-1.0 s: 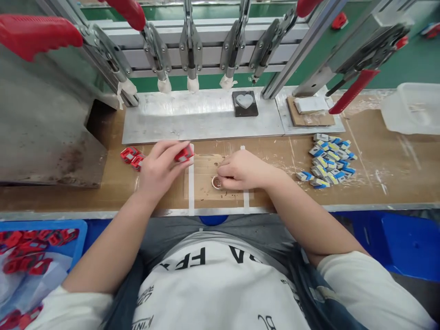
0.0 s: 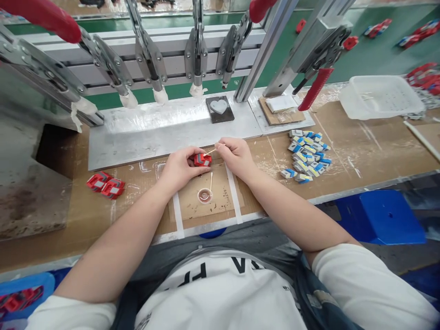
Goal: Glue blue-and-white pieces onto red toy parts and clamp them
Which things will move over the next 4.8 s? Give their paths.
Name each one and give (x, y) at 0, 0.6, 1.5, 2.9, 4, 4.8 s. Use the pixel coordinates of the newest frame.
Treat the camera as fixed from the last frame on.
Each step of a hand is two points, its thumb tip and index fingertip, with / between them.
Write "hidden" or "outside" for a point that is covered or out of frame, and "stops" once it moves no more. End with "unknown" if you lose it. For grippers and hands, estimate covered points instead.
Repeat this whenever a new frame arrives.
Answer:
red toy part: (202, 160) (201, 160) (201, 150) hidden (204, 141) (215, 135)
left hand: (212, 170)/(205, 157) (209, 169)/(206, 156) (209, 158)/(199, 142) unknown
right hand: (215, 145)/(228, 156) (218, 147)/(233, 155) (224, 182)/(232, 175) unknown

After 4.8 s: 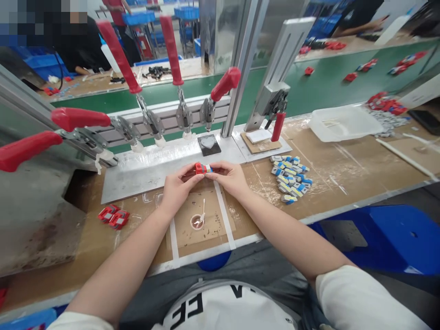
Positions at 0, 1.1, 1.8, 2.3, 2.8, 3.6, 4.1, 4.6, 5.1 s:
red toy part: (199, 170) (207, 137) (207, 137) (206, 140) stops
blue-and-white piece: (209, 169) hidden hidden hidden (204, 147) stops
red-handled toggle clamp: (225, 84) (224, 111) (216, 124) (214, 130) (214, 135) (214, 130) (215, 129) (214, 132) (212, 137)
left hand: (205, 173)/(201, 163) (212, 143)/(208, 133) (210, 144)/(208, 132) (212, 144)/(209, 132) (168, 186)/(172, 174) (213, 143)/(208, 135) (213, 143)/(208, 135) (212, 145)/(208, 137) (126, 224)/(116, 220)
right hand: (205, 174)/(206, 167) (217, 106)/(219, 109) (218, 140)/(218, 135) (214, 150)/(212, 148) (212, 149)/(211, 130) (203, 137)/(209, 134) (202, 135)/(209, 133) (208, 133)/(212, 133) (196, 218)/(214, 211)

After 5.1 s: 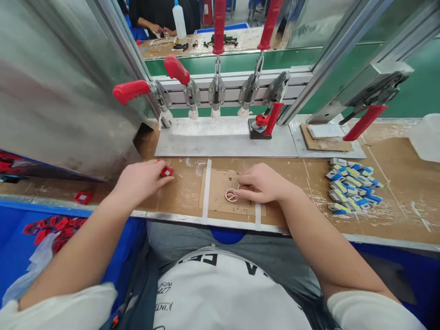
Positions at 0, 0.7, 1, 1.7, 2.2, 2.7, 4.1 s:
red toy part: (166, 171) (233, 161) (232, 165) (232, 166) (234, 164) (233, 162) (244, 153)
left hand: (172, 176)/(165, 170) (238, 168)/(242, 158) (237, 173)/(241, 163) (237, 172)/(242, 159) (239, 171)/(241, 157) (240, 170)/(240, 157) (251, 158)/(246, 141)
right hand: (234, 190)/(251, 190) (231, 189)/(246, 192) (254, 151)/(261, 164) (247, 150)/(256, 163) (246, 150)/(252, 163) (248, 150)/(253, 163) (287, 155)/(281, 146)

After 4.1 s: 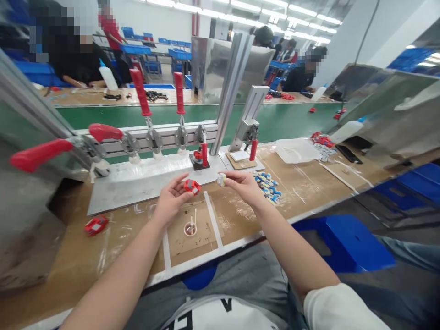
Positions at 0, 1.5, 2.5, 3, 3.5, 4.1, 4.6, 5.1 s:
red toy part: (191, 187) (237, 174) (239, 151) (241, 147) (240, 148) (244, 151) stops
red toy part: (96, 225) (96, 225) (96, 225) (96, 225) (96, 225) (96, 225) (107, 221) (117, 217)
blue-and-white piece: (222, 179) (243, 168) hidden hidden hidden hidden hidden hidden
red-handled toggle press: (253, 150) (253, 150) (274, 141) (273, 141) (261, 145) (255, 150) stops
left hand: (196, 191)/(190, 176) (241, 165)/(236, 170) (243, 156)/(238, 151) (246, 152)/(241, 147) (247, 153)/(242, 148) (214, 156)/(210, 161) (193, 162)/(194, 166) (127, 221)/(122, 215)
right hand: (222, 181)/(217, 174) (245, 183)/(245, 165) (272, 132)/(275, 130) (272, 138)/(265, 139) (257, 149)/(254, 155) (216, 164)/(215, 169) (199, 165)/(194, 160) (187, 228)/(201, 225)

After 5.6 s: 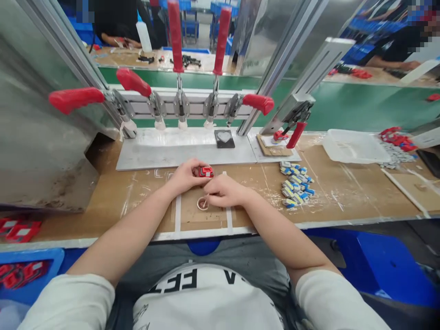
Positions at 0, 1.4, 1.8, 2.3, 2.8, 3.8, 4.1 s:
red toy part: (203, 171) (204, 173) (203, 166) (202, 165) (203, 163) (210, 159) (217, 151)
blue-and-white piece: hidden hidden (287, 167) (241, 171) (221, 158) (216, 161) (221, 156)
left hand: (211, 180)/(210, 170) (210, 180)/(209, 172) (214, 173)/(209, 163) (211, 173)/(209, 162) (208, 172)/(208, 156) (213, 168)/(209, 153) (221, 154)/(215, 144)
right hand: (209, 198)/(221, 198) (207, 195)/(220, 201) (282, 168)/(284, 171) (239, 176)/(238, 167) (221, 161)/(218, 155) (213, 166)/(214, 160) (220, 161)/(216, 152)

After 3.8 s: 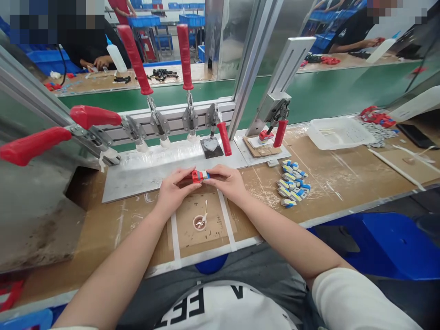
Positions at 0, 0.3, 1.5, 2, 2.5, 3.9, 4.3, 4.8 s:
red toy part: (197, 176) (202, 165) (209, 140) (209, 140) (210, 140) (208, 141) (210, 144) (210, 144)
red-handled toggle clamp: (224, 138) (224, 138) (229, 107) (223, 122) (221, 124) (218, 142) stops
red-handled toggle press: (280, 133) (280, 133) (280, 133) (280, 133) (280, 133) (306, 60) stops
left hand: (202, 184)/(196, 167) (207, 168)/(201, 157) (216, 141)/(210, 137) (215, 141)/(211, 138) (215, 142)/(210, 138) (210, 144)/(208, 132) (189, 206)/(192, 190) (10, 290)/outside
right hand: (202, 181)/(203, 174) (208, 174)/(204, 164) (223, 107)/(218, 118) (225, 133)/(220, 135) (225, 139)/(218, 139) outside/(355, 4) (263, 137)/(274, 135) unknown

